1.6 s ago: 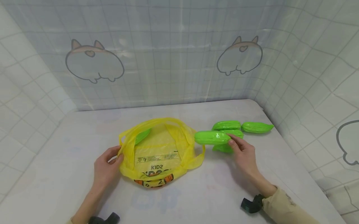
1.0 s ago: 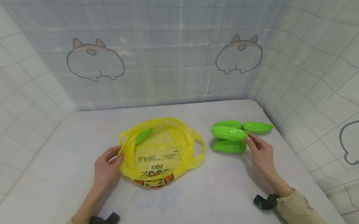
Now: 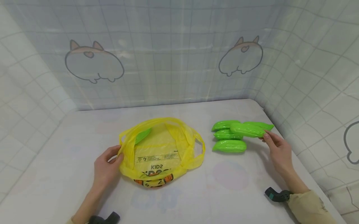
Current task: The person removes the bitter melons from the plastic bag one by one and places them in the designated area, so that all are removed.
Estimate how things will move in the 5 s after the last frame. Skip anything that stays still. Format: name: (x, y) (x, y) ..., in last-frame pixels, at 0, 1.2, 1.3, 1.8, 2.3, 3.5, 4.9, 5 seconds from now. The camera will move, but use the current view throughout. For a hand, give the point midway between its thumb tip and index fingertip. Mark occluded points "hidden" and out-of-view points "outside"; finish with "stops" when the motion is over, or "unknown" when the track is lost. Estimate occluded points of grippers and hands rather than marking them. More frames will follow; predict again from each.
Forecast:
green bitter melon: (248, 130) (261, 133) (261, 133) (262, 135) (259, 136) stops
right hand: (261, 134) (275, 135) (274, 135) (275, 137) (270, 136) (269, 138) (222, 129) (215, 128)

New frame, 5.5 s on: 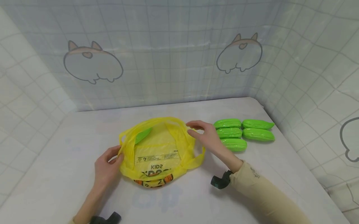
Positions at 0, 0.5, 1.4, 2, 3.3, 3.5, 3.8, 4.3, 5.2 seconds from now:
green bitter melon: (142, 135) (142, 135) (142, 135) (143, 136) (145, 139) (146, 139) (147, 139) (151, 137) (167, 137)
right hand: (182, 128) (156, 130) (146, 129) (146, 129) (149, 131) (152, 131) (154, 131) (160, 130) (176, 133)

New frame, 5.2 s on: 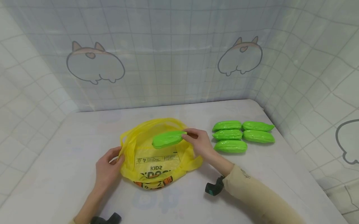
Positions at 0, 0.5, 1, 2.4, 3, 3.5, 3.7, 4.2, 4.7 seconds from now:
green bitter melon: (168, 139) (178, 139) (189, 138) (228, 137) (246, 139) (260, 141) (263, 143) (264, 147) (263, 147)
right hand: (177, 135) (187, 135) (200, 135) (240, 135) (259, 139) (272, 143) (275, 144) (275, 148) (275, 148)

